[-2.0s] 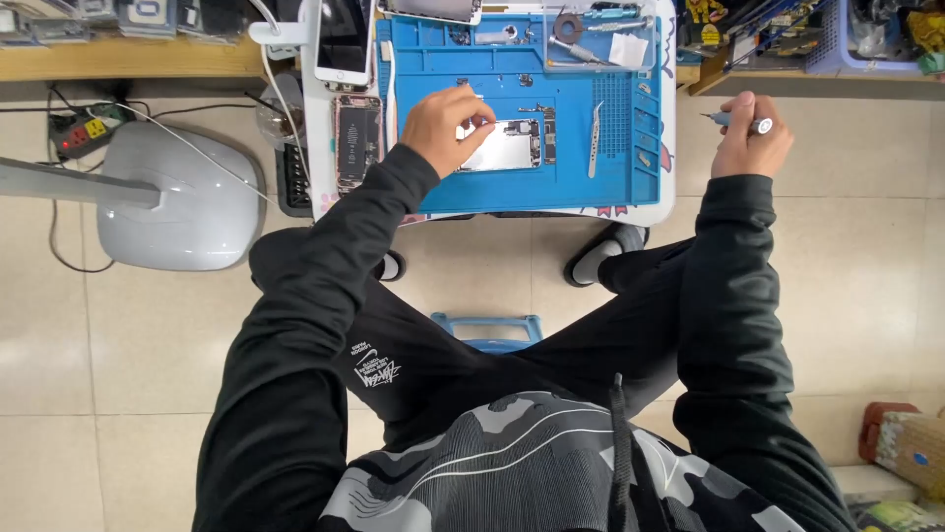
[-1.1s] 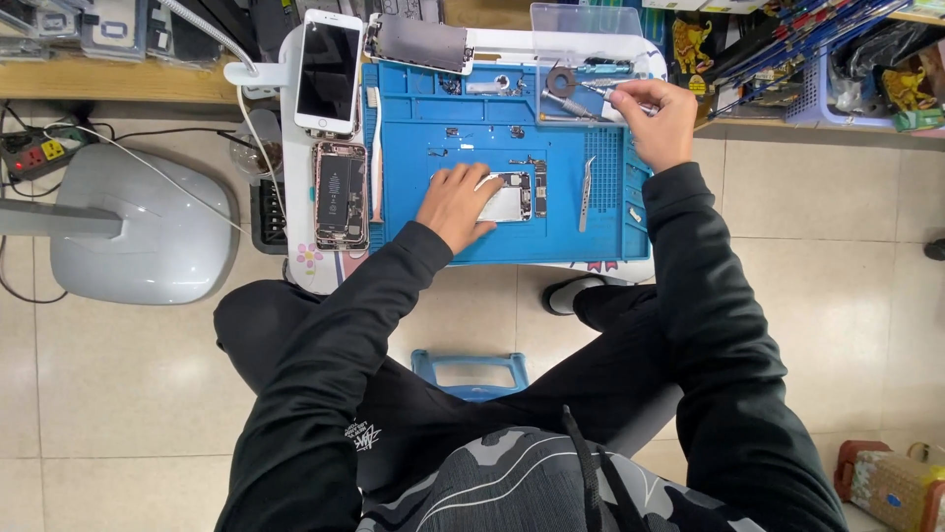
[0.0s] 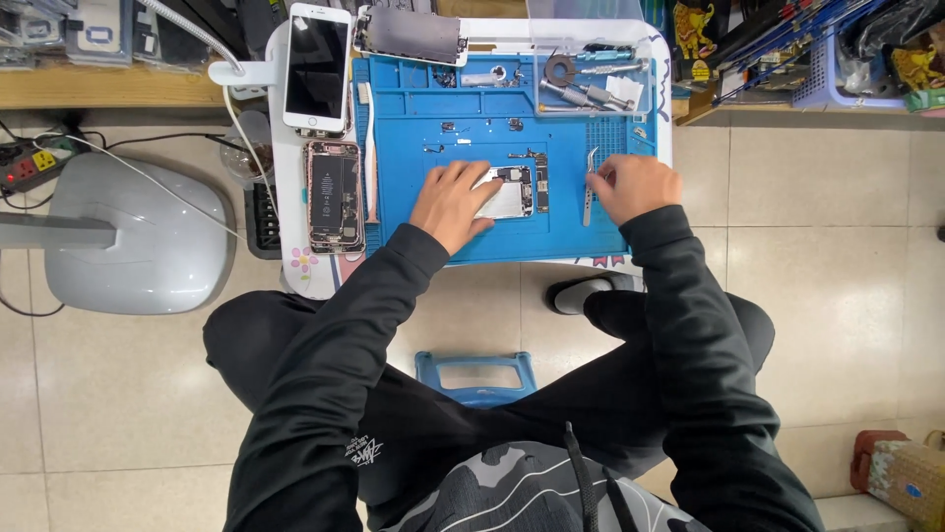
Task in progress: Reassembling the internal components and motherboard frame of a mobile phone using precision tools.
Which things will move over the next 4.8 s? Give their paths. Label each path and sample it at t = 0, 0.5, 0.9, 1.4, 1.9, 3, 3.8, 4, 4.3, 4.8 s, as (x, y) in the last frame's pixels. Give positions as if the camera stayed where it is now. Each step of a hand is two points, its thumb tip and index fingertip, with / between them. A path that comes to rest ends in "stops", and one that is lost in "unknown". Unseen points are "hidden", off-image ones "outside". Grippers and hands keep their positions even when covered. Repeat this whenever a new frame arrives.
silver precision screwdriver: (604, 98) (605, 94) (602, 93) (608, 123) (526, 146) (519, 152) (514, 153) (515, 153) (510, 158) (503, 158)
right hand: (597, 177)/(603, 177) (595, 91)/(596, 90) (599, 93)/(604, 86) (597, 129)/(609, 118) (516, 154)/(519, 143) (507, 163)/(507, 153) (507, 165)/(504, 155) (505, 164)/(504, 152) (499, 164)/(501, 156) (501, 161)/(505, 147)

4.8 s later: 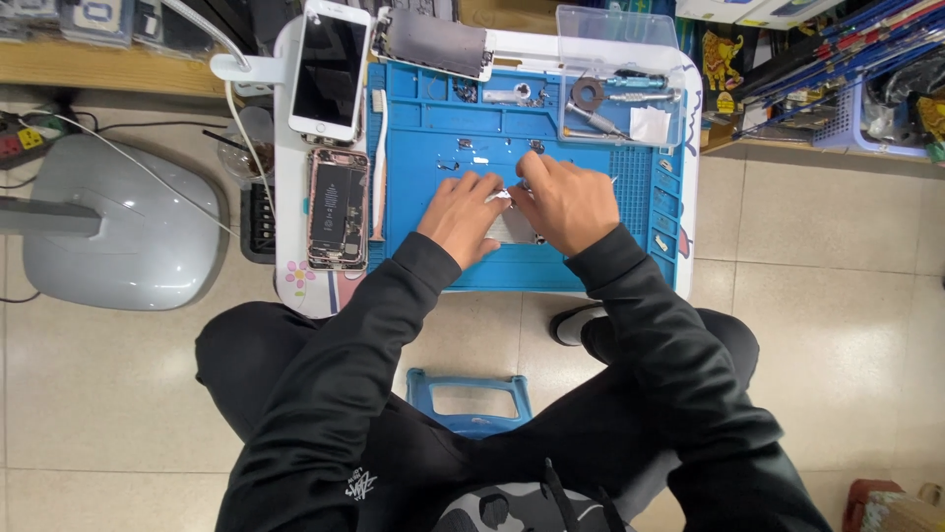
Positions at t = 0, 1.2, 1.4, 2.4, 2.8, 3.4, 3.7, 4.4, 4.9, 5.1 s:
silver precision screwdriver: (523, 185) hidden hidden hidden hidden (525, 186) (527, 185) (530, 181) (608, 138) (675, 106)
right hand: (520, 188)/(526, 174) (523, 174)/(520, 165) (528, 175)/(523, 173) (527, 176)/(522, 173) (529, 178)/(522, 171) (521, 191)/(515, 169) (522, 189)/(513, 160) (529, 191)/(515, 166) (583, 140)/(604, 134) (660, 100)/(673, 94)

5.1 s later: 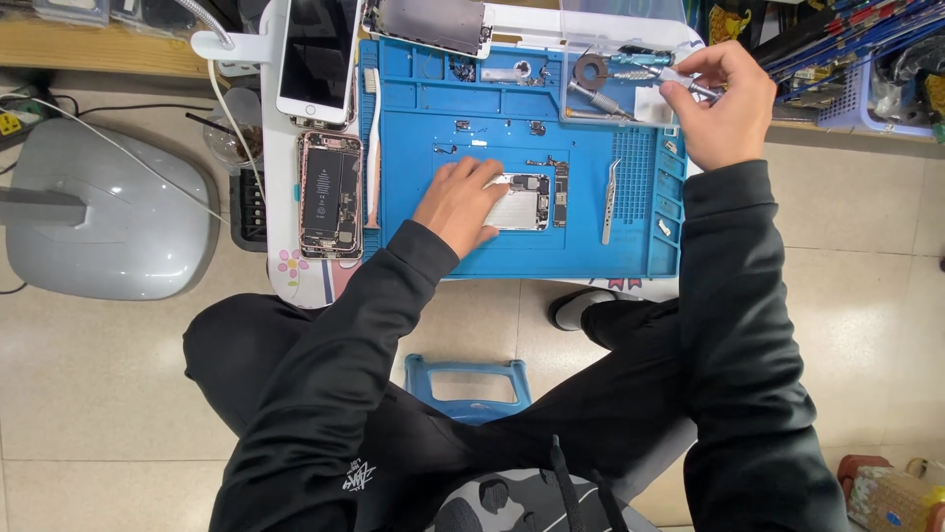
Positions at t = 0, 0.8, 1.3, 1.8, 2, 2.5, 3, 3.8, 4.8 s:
silver precision screwdriver: (684, 83) (638, 99) stops
curved metal tweezers: (610, 202) (610, 202) (610, 202) (614, 209) (606, 205) (668, 169) (600, 165) (548, 166) (546, 169)
right hand: (668, 76)/(682, 70) (631, 99)/(629, 87) (636, 201)/(609, 180) (626, 202)/(622, 196) (616, 199)/(619, 194) (646, 177)/(657, 171) (573, 172)/(571, 168) (533, 175)/(533, 169) (533, 174)/(533, 171)

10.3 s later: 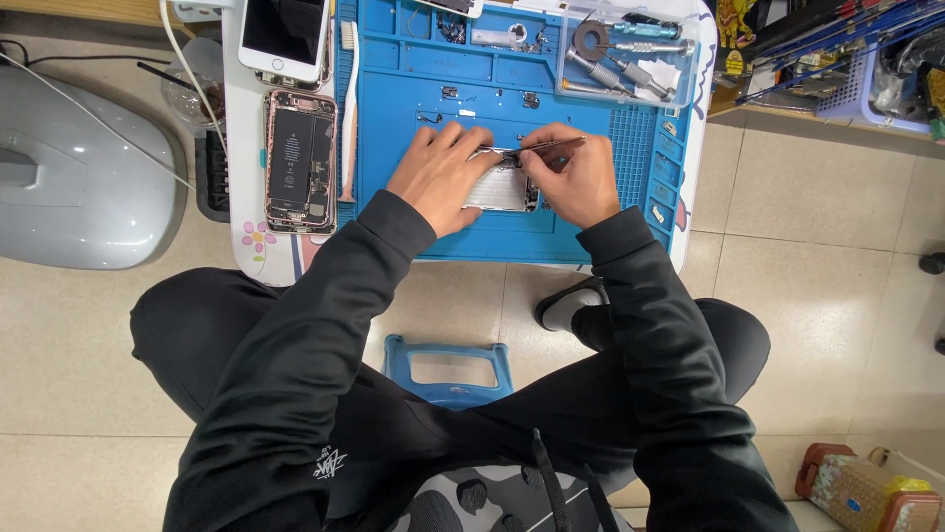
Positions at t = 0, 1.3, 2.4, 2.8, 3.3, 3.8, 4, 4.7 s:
curved metal tweezers: (546, 146) (616, 157) (607, 226) (632, 155) (654, 133) (647, 123) (649, 124) (607, 187)
left hand: (474, 206)/(491, 163) (517, 160)/(518, 170) (526, 158)/(535, 160) (507, 172)/(512, 155) (497, 197)/(504, 165) (496, 197)/(502, 165) (496, 197)/(501, 165) (498, 210)/(499, 166)
right hand: (529, 153)/(525, 147) (561, 166)/(556, 162) (574, 196)/(550, 189) (604, 150)/(597, 140) (623, 125)/(623, 115) (620, 118)/(622, 107) (621, 118)/(621, 107) (629, 180)/(619, 170)

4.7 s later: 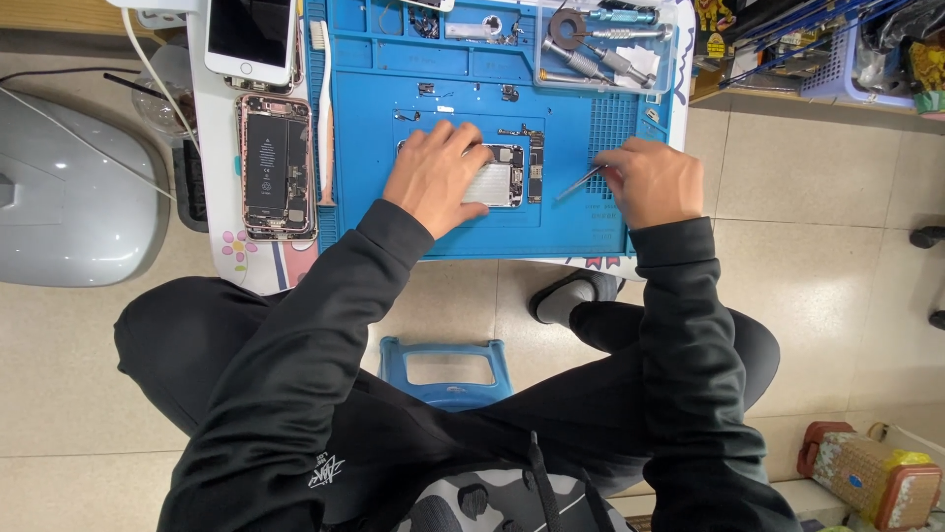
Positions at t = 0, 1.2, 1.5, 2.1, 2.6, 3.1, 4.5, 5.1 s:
silver precision screwdriver: (619, 64) (615, 62) (623, 79) (567, 138) (547, 130) (526, 141) (496, 145) (502, 146)
right hand: (612, 171)/(602, 161) (614, 66)/(628, 55) (618, 76)/(622, 73) (547, 140)/(555, 135) (531, 131)/(522, 130) (513, 147)/(507, 143) (498, 142)/(499, 139) (497, 138)/(520, 139)

